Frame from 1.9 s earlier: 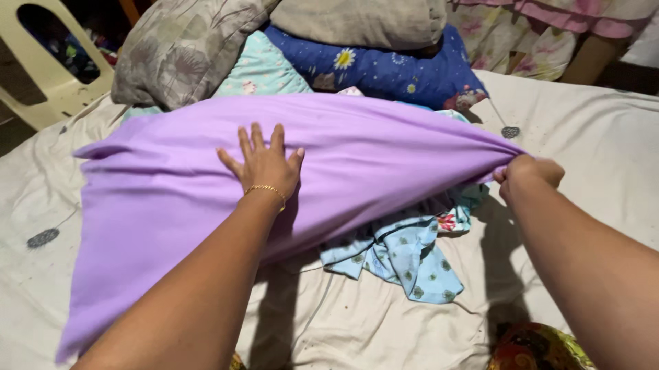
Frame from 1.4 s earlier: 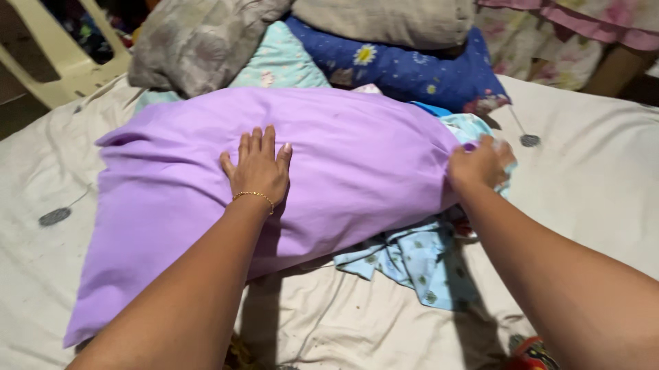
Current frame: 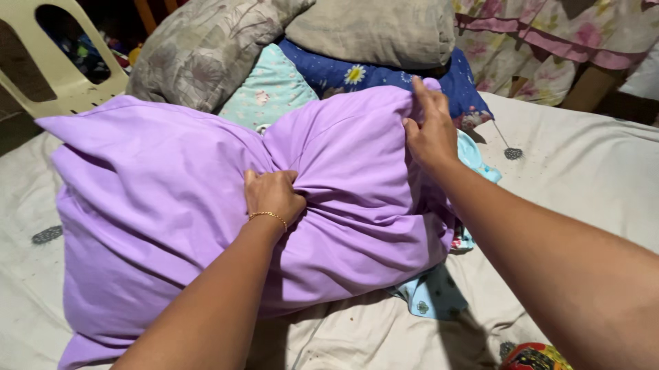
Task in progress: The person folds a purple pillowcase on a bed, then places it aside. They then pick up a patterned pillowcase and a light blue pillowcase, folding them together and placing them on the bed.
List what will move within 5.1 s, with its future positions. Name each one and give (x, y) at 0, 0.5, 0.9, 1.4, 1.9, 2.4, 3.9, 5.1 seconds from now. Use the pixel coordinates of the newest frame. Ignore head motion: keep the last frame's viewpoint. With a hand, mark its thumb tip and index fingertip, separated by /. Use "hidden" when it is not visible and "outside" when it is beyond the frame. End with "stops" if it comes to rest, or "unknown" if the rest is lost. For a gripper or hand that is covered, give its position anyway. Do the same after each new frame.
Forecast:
pillow in purple pillowcase: (257, 211) (299, 204) (306, 209) (300, 215) (298, 220) (313, 151) (330, 174) (335, 191)
left hand: (292, 194)/(295, 191) (304, 163)/(291, 140) (299, 160)/(278, 142) (222, 171)/(174, 173) (207, 172)/(203, 178) (298, 197)/(306, 149) (354, 178)/(353, 123) (338, 170)/(323, 140)
right hand: (406, 121)/(414, 90) (510, 105)/(513, 101) (437, 144)/(458, 131) (366, 176)/(374, 169) (315, 280)/(308, 198) (373, 104)/(378, 87) (447, 112)/(443, 103) (570, 217)/(577, 212)

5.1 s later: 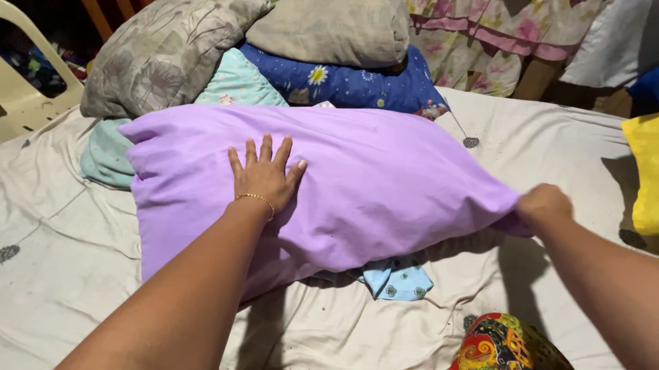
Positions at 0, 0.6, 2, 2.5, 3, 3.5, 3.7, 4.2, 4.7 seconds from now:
pillow in purple pillowcase: (304, 187) (304, 187) (280, 167) (349, 131) (415, 154) outside outside hidden outside
left hand: (304, 165)/(287, 137) (245, 153)/(170, 150) (254, 97)/(232, 86) (326, 51)/(305, 41) (390, 55)/(369, 33) (616, 37)/(582, 8) outside unknown
right hand: (524, 198)/(530, 192) (366, 173)/(417, 136) (391, 179)/(428, 162) (493, 168)/(542, 160) (600, 210)/outside outside unknown

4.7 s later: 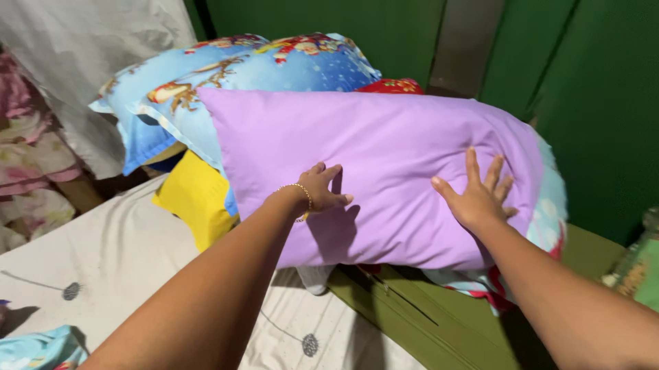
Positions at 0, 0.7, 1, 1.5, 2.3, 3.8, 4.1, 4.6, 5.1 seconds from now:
pillow in purple pillowcase: (376, 177) (388, 167) (402, 171) (389, 173) (432, 116) (396, 138) (401, 126) (397, 143) (398, 150)
left hand: (351, 202)/(338, 166) (363, 177)/(368, 134) (382, 173)/(384, 119) (380, 166)/(366, 95) (393, 33)/(358, 41) (370, 129)/(340, 112) (354, 102)/(324, 112) (387, 129)/(368, 105) (366, 146)/(343, 126)
right hand: (432, 182)/(473, 149) (465, 180)/(503, 152) (480, 194)/(526, 166) (477, 193)/(562, 223) (531, 42)/(578, 14) (443, 157)/(507, 151) (472, 105)/(534, 107) (424, 137)/(454, 109) (395, 150)/(417, 129)

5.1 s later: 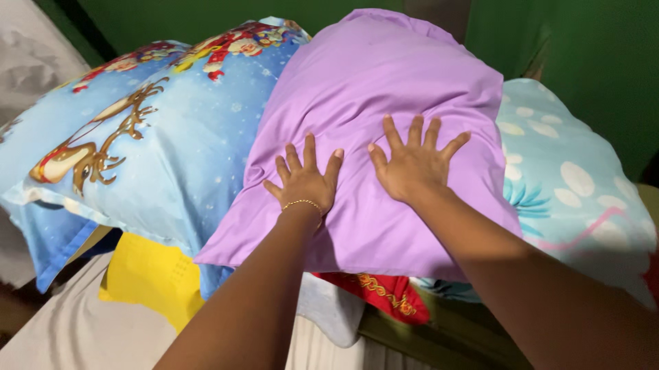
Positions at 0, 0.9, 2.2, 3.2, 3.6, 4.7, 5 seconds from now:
left hand: (340, 155)/(305, 136) (339, 181)/(299, 155) (320, 205)/(285, 183) outside outside outside unknown
right hand: (374, 150)/(389, 119) (349, 161)/(366, 122) (347, 151)/(361, 116) outside outside outside outside

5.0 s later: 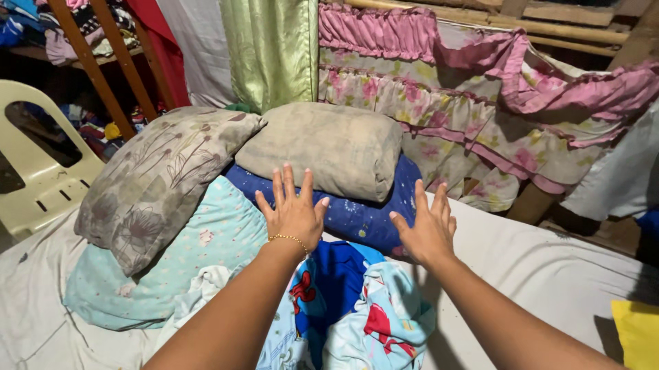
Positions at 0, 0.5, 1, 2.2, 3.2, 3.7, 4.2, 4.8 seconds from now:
gray-brown floral patterned pillow: (165, 180) (165, 180) (165, 180) (174, 209) (210, 230) (210, 221) (201, 230) (245, 255)
left hand: (326, 201)/(307, 171) (278, 192)/(261, 166) (228, 206)/(212, 180) (256, 217)/(251, 214) (254, 275)/(248, 242) (238, 280)/(229, 248) (217, 307)/(218, 281) (254, 277)/(241, 243)
right hand: (392, 216)/(422, 180) (346, 200)/(374, 166) (294, 204)/(320, 172) (335, 260)/(361, 225) (313, 305)/(337, 260) (301, 269)/(337, 237) (285, 284)/(287, 266) (384, 266)/(384, 242)

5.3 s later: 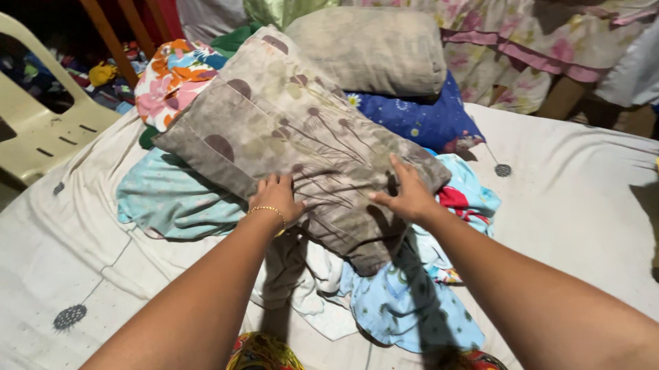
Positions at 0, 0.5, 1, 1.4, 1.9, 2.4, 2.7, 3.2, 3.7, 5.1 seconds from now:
gray-brown floral patterned pillow: (304, 149) (305, 149) (308, 145) (307, 149) (298, 158) (302, 161) (329, 159) (406, 189) (420, 187) (479, 184)
left hand: (304, 206)/(289, 174) (272, 197)/(261, 144) (269, 183)/(274, 146) (266, 168)/(271, 163) (256, 210)/(258, 205) (257, 226)/(253, 212) (316, 181)/(307, 168) (364, 211)/(349, 178) (356, 224)/(323, 188) (347, 227)/(338, 222)
right hand: (371, 199)/(393, 154) (337, 246)/(359, 178) (343, 243)/(360, 178) (345, 238)/(356, 181) (358, 230)/(357, 194) (375, 230)/(368, 197) (443, 169)/(446, 142) (455, 198)/(461, 157) (404, 224)/(401, 178) (462, 228)/(494, 177)

